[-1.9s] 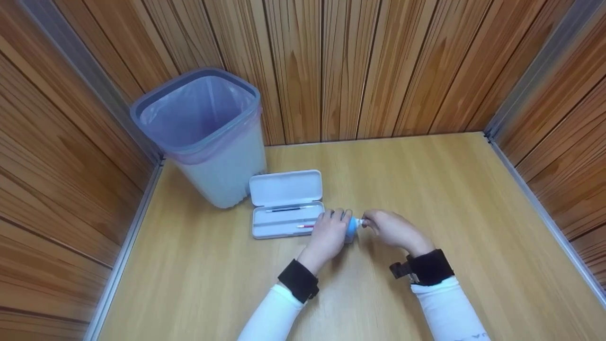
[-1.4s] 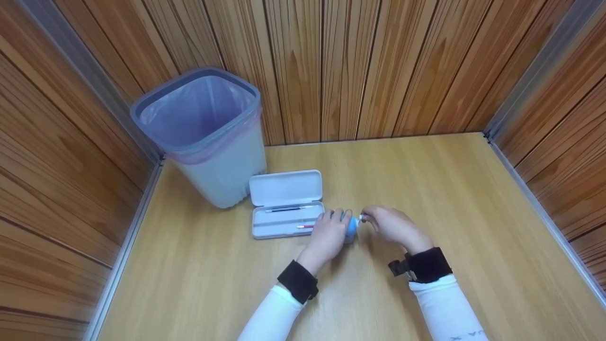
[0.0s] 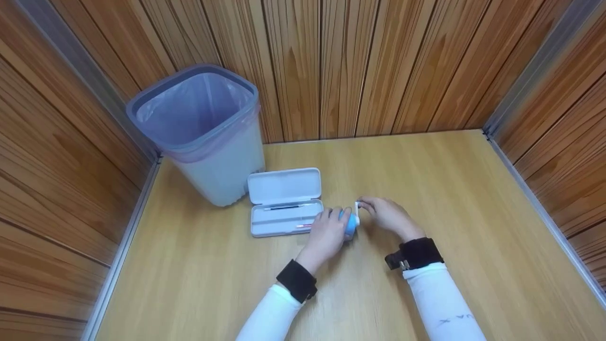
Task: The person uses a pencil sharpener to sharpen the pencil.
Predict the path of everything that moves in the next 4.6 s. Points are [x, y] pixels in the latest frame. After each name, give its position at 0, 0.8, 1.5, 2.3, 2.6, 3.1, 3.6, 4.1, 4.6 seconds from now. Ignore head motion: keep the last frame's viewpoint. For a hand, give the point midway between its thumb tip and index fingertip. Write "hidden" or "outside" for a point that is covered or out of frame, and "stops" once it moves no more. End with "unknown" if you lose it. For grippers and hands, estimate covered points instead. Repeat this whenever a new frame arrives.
right hand: [364, 204] [363, 203] [360, 210] [362, 228] [362, 230] [361, 238] [363, 229] [362, 236] [365, 239]

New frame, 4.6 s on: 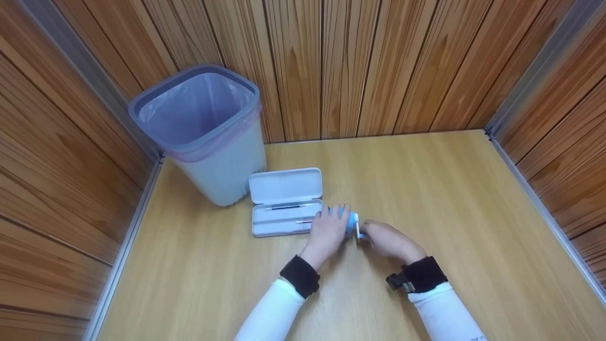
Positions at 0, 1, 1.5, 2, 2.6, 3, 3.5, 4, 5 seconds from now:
right hand: [366, 239] [368, 226] [366, 215] [367, 212] [366, 211] [365, 206] [362, 200] [364, 203] [365, 224]

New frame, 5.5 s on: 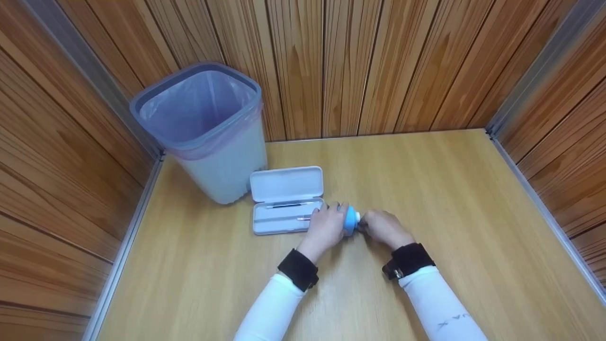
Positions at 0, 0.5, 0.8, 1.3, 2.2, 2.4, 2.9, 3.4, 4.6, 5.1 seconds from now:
right hand: [367, 231] [365, 233] [365, 236] [363, 233] [370, 234] [371, 231] [369, 221] [368, 216] [365, 206] [364, 200]

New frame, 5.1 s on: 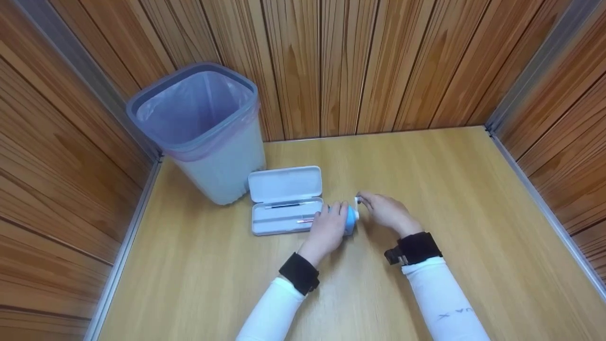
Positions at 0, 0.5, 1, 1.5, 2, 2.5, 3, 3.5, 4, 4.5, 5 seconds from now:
right hand: [363, 199] [363, 197] [361, 200] [361, 203] [361, 207] [364, 216] [366, 220] [367, 225] [366, 233] [365, 237] [366, 238]

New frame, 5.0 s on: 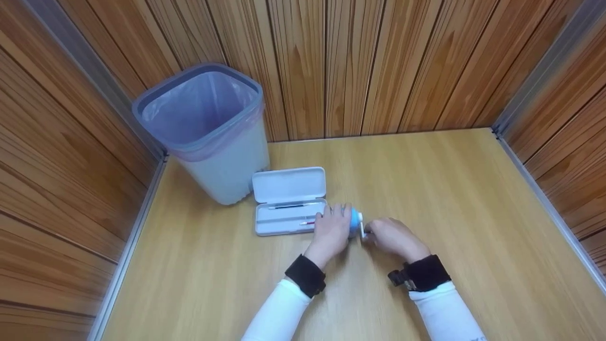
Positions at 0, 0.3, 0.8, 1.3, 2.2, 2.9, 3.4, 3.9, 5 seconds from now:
right hand: [369, 240] [370, 239] [371, 230] [371, 226] [369, 209] [367, 201] [366, 200] [367, 203] [369, 227]

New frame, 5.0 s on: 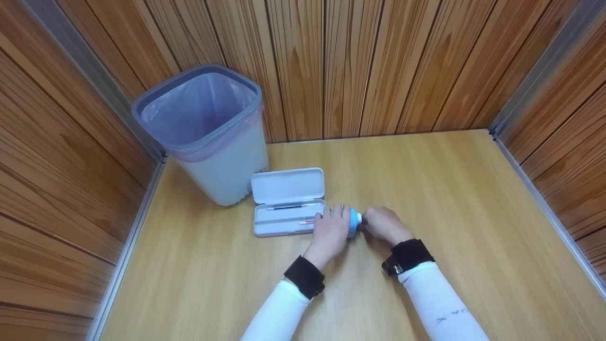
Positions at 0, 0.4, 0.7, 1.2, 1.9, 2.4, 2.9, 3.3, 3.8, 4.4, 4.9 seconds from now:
right hand: [368, 228] [367, 234] [368, 239] [368, 239] [370, 224] [369, 217] [366, 206] [365, 203] [364, 201] [364, 216] [368, 228]

